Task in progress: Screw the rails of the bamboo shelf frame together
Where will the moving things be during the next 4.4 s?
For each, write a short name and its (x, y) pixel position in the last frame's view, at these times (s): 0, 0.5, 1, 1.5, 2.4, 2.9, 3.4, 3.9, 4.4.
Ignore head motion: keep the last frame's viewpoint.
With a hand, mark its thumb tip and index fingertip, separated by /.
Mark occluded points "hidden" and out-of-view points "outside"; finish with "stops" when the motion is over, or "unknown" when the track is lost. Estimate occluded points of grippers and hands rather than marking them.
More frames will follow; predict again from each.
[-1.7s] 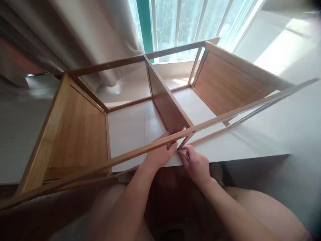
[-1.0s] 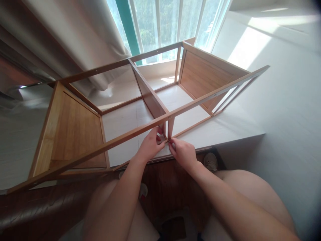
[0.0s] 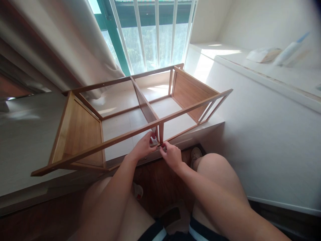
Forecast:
right hand: (161, 148)/(163, 148) (162, 147)/(161, 148) (161, 148)/(161, 149) (162, 145)/(160, 154) (164, 146)/(160, 152) (162, 145)/(161, 151) stops

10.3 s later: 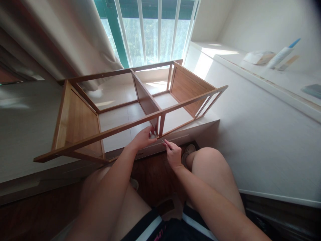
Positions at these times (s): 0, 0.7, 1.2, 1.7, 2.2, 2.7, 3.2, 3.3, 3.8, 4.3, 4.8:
right hand: (166, 144)/(163, 140) (163, 143)/(163, 150) (165, 142)/(162, 149) (165, 144)/(164, 152) (164, 144)/(164, 152) (164, 144)/(164, 150) stops

